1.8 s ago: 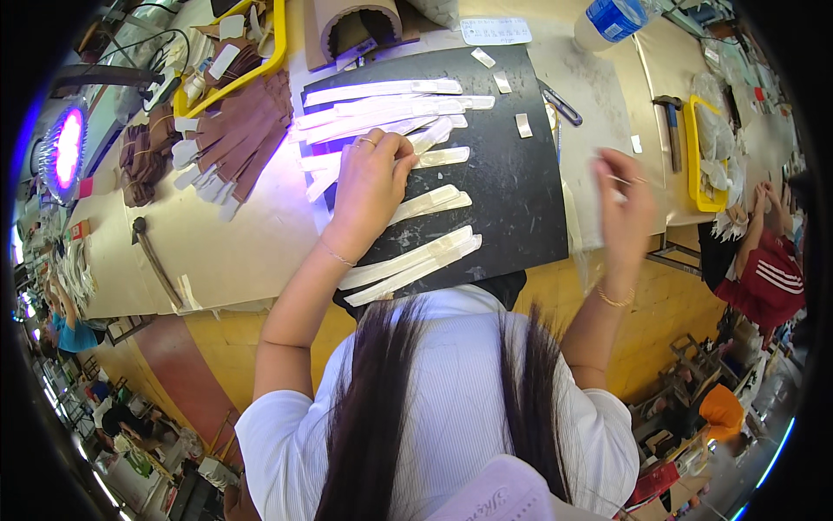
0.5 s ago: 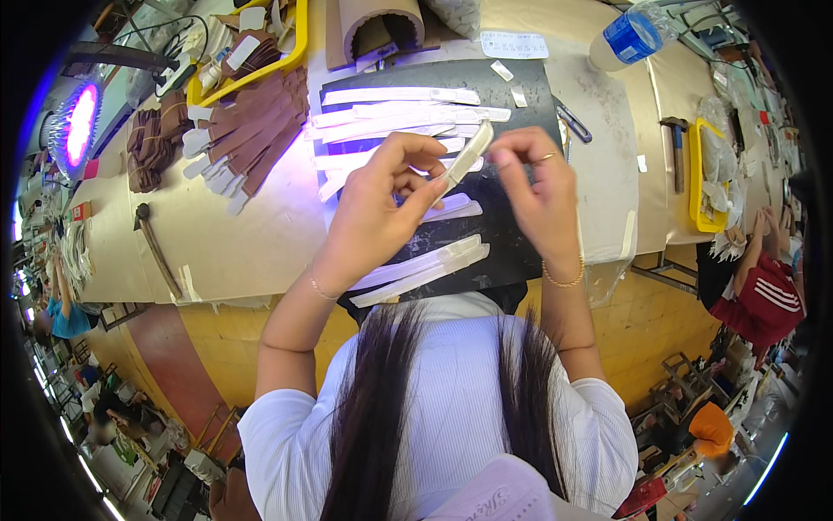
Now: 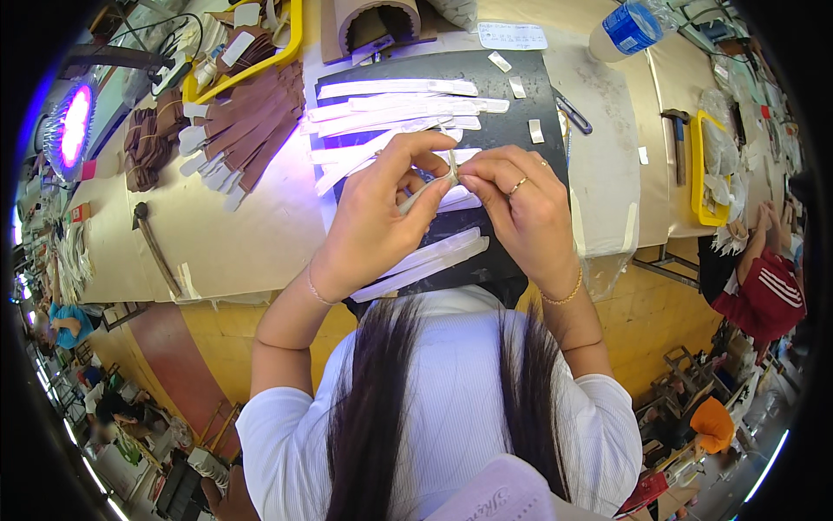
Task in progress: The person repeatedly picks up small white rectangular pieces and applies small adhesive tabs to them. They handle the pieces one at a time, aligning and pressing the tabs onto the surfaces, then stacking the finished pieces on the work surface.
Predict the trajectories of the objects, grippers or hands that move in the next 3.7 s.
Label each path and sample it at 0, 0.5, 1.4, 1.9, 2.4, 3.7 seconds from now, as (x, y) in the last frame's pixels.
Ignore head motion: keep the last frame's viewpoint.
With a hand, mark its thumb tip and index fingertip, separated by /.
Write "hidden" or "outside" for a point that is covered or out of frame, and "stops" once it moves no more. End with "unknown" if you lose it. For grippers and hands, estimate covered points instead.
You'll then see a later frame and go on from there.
white strip: (416, 198) (439, 198) (408, 252) hidden hidden hidden
white strip: (420, 159) (420, 159) (416, 161) (428, 145) (432, 153) (418, 249)
left hand: (446, 188)/(443, 141) (437, 202)/(429, 156) (421, 169)/(418, 155) (440, 150)/(435, 144) (444, 162)/(444, 148) (424, 249)/(424, 234)
right hand: (469, 177)/(471, 172) (504, 161)/(507, 160) (512, 166)/(521, 160) (452, 147)/(462, 140) (459, 151)/(466, 142) (599, 167)/(603, 164)

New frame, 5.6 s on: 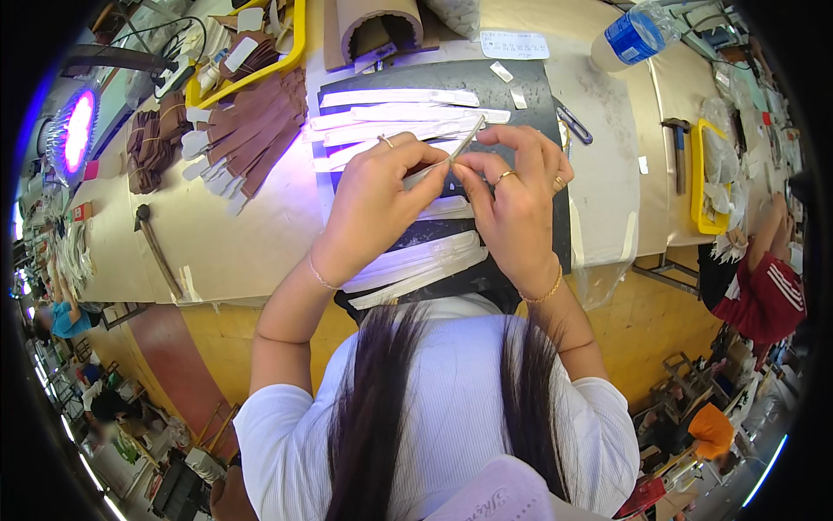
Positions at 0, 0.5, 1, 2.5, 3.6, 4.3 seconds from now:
white strip: (427, 171) (426, 180) (433, 198) (399, 192) hidden hidden
white strip: (397, 126) (397, 126) (397, 126) (405, 118) (424, 178) (430, 185)
left hand: (443, 169)/(438, 159) (430, 183)/(429, 184) (449, 197)/(452, 191) (418, 142)/(407, 120) (447, 176)/(448, 158) (448, 187)/(448, 168)
right hand: (460, 172)/(467, 164) (512, 173)/(520, 168) (483, 197)/(491, 186) (592, 260)/(598, 264) (481, 171)/(485, 160) (474, 174)/(480, 168)

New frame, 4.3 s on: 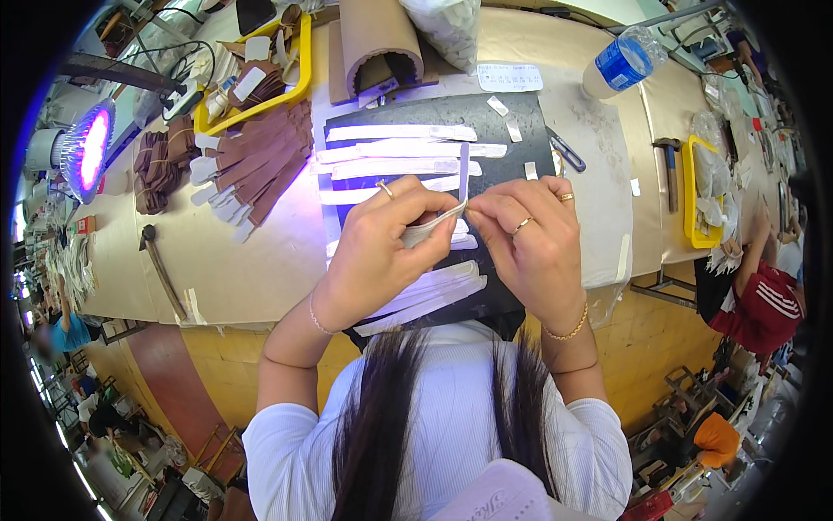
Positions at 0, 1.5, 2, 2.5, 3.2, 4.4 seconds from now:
white strip: (432, 224) (404, 228) hidden hidden hidden hidden
white strip: (397, 190) (408, 197) (421, 195) (429, 200) (418, 278) hidden
white strip: (406, 167) (406, 167) (406, 167) (406, 167) (406, 167) (428, 180)
left hand: (449, 227)/(449, 209) (414, 200)/(409, 185) (442, 194)/(438, 189) (447, 204)/(440, 194) (420, 269)/(412, 258) (434, 184)/(432, 171)
right hand: (473, 213)/(479, 208) (517, 208)/(523, 210) (460, 193)/(467, 187) (468, 191)/(471, 189) (601, 237)/(603, 242) (535, 212)/(540, 201)

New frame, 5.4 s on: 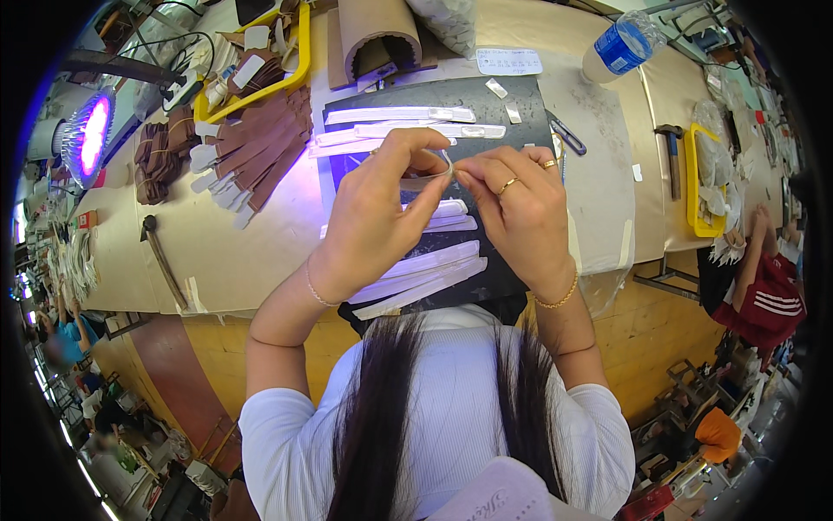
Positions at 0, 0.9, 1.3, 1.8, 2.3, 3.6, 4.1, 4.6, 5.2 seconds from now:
white strip: (423, 178) (410, 250) (410, 262) hidden hidden hidden hidden hidden hidden
white strip: (419, 130) (419, 130) (419, 130) (435, 130) (463, 139) (419, 260) (408, 263) hidden hidden
white strip: hidden (387, 144) (387, 144) (387, 144) (387, 144) (387, 144) (390, 141) (414, 153) (427, 163)
left hand: (445, 179)/(439, 141) (413, 246)/(416, 238) (409, 190)/(407, 176) (453, 137)/(446, 125) (478, 140)/(472, 133) (425, 266)/(419, 262) (405, 160)/(402, 148) (423, 157)/(415, 148) (441, 169)/(437, 160)
right hand: (464, 173)/(466, 169) (548, 169)/(548, 167) (551, 172)/(550, 170) (555, 165)/(558, 164) (493, 140)/(501, 136) (588, 176)/(589, 179) (553, 166)/(558, 168) (508, 148)/(517, 153) (455, 161)/(457, 154)

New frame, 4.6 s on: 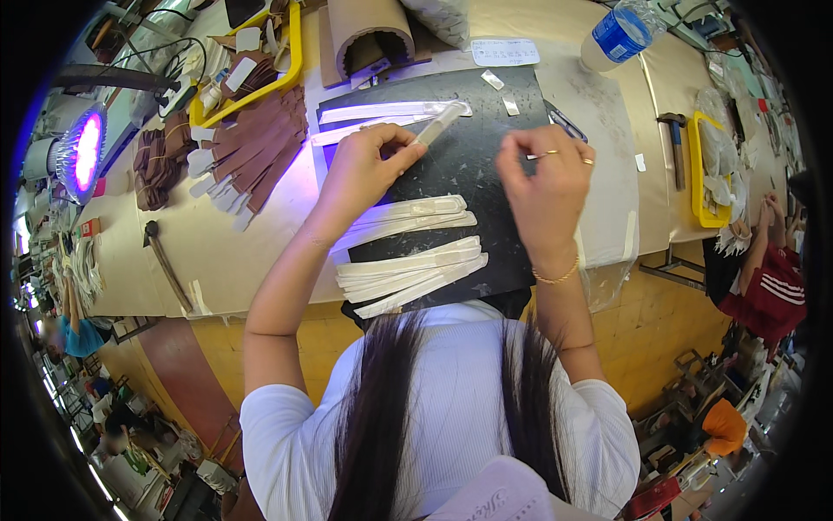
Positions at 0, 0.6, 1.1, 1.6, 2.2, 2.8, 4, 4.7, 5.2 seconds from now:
white strip: (410, 148) (421, 160) (428, 165) (426, 167) (429, 176) (433, 174) (436, 177) (434, 184) (398, 204)
left hand: (419, 153)/(412, 144) (436, 165)/(433, 156) (434, 171)/(429, 163) (440, 170)/(434, 161) (440, 181)/(433, 174) (439, 178)/(430, 180) (445, 183)/(435, 182) (436, 191)/(431, 189) (400, 207)/(400, 194)
right hand: (505, 141)/(514, 146) (451, 156)/(452, 149) (478, 150)/(481, 149) (453, 165)/(456, 159) (456, 169)/(457, 166) (488, 156)/(495, 156) (458, 173)/(465, 171) (484, 165)/(490, 162) (562, 172)/(565, 172)

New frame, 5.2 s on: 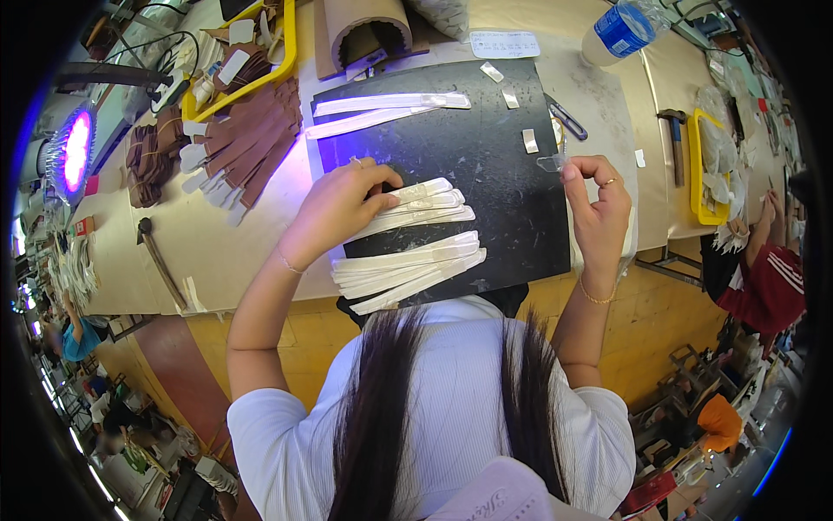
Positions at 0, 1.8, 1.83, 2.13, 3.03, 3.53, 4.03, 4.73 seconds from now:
white strip: (393, 100) (457, 160) (453, 164) (453, 174) (454, 172) (446, 168) (434, 173) (460, 179)
left hand: (396, 201)/(397, 188) (462, 163)/(458, 161) (461, 166)/(457, 163) (464, 178)/(461, 168) (465, 179)/(461, 169) (455, 179)/(452, 172) (449, 181)/(444, 175) (471, 181)/(471, 174)
right hand: (562, 167)/(565, 167) (509, 174)/(512, 156) (499, 172)/(500, 155) (487, 174)/(487, 160) (484, 171)/(490, 164) (480, 176)/(481, 169) (469, 178)/(476, 173) (495, 173)/(500, 169)

